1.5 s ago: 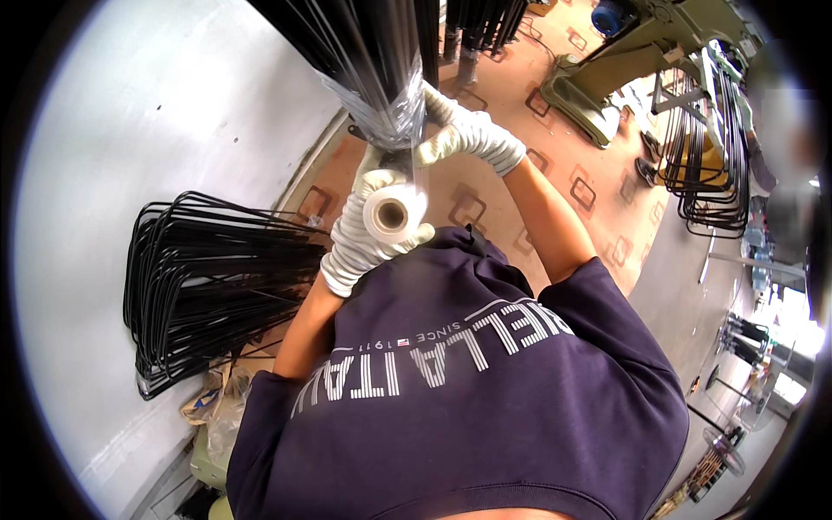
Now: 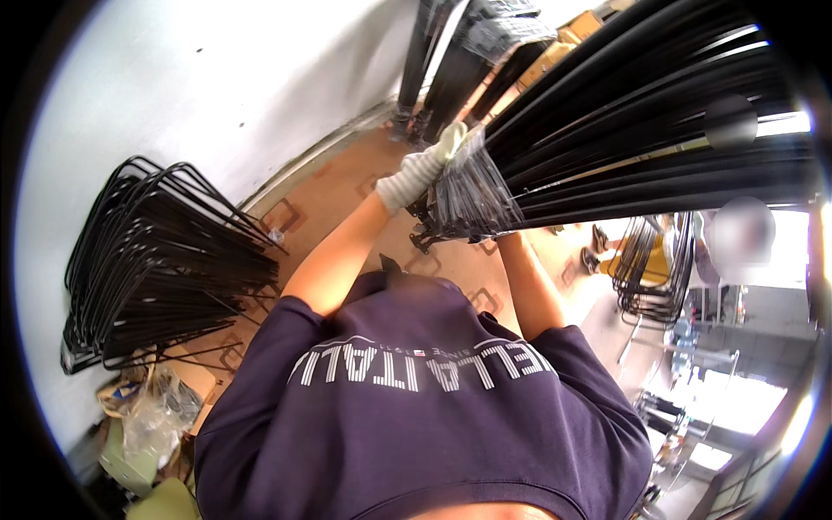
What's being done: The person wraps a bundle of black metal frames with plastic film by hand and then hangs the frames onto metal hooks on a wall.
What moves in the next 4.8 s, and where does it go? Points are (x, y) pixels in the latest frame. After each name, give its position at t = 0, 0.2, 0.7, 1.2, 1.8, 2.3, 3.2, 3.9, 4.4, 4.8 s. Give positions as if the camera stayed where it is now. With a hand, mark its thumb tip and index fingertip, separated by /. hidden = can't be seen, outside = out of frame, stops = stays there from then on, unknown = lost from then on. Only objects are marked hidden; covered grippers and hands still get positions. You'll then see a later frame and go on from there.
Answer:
roll of clear plastic film: hidden hidden (531, 282) (512, 290) (465, 271) (367, 208) (482, 138) (463, 257) (419, 235) (349, 200)
bundle of black metal frames: (611, 136) (625, 158) (573, 173) (540, 199) (558, 161) (563, 110) (601, 152) (599, 160) (554, 140) (554, 140)
left hand: (464, 155)/(471, 125) (471, 174)/(486, 148) (485, 216)/(490, 207) (491, 278)/(472, 229) (476, 285)/(451, 251) (398, 236)/(367, 195) (440, 126)/(458, 132) (465, 225)/(447, 144) (417, 262)/(407, 208) (374, 227)/(348, 193)
right hand: (471, 184)/(477, 161) (499, 212)/(508, 189) (522, 307)/(534, 260) (504, 314)/(515, 266) (469, 297)/(483, 253) (483, 189)/(465, 161) (493, 175)/(486, 158) (452, 276)/(477, 233) (404, 259)/(430, 216) (442, 154)/(441, 146)

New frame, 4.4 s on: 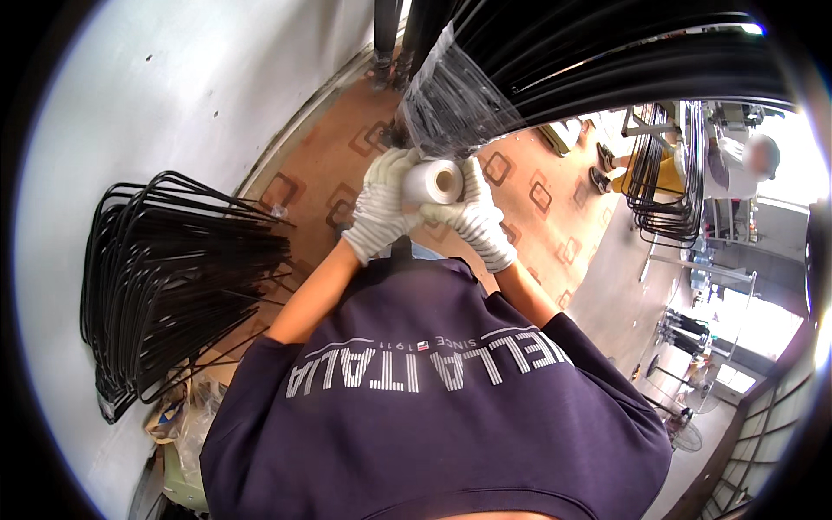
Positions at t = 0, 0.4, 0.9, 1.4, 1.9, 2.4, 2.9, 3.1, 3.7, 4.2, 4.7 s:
roll of clear plastic film: (433, 183) (350, 160) (397, 94) (444, 96) (421, 151) (510, 199) (434, 214) (415, 211) (339, 139) (425, 186) (495, 231)
bundle of black metal frames: (572, 58) (572, 58) (572, 58) (581, 94) (619, 156) (597, 95) (560, 95) stops
left hand: (435, 211)/(415, 157) (383, 183)/(346, 153) (400, 107)/(386, 85) (464, 172)/(446, 107) (493, 232)/(476, 152) (474, 215)/(447, 123) (420, 220)/(402, 178) (427, 223)/(406, 192) (357, 160)/(338, 128) (415, 125)/(431, 125) (463, 234)/(474, 181)
right hand: (422, 211)/(441, 161) (440, 93)/(438, 86) (460, 106)/(451, 99) (470, 107)/(457, 100) (496, 146)/(490, 129) (505, 203)/(492, 168) (419, 242)/(430, 194) (418, 235)/(416, 194) (438, 97)/(435, 88) (459, 142)/(456, 131) (509, 232)/(509, 209)

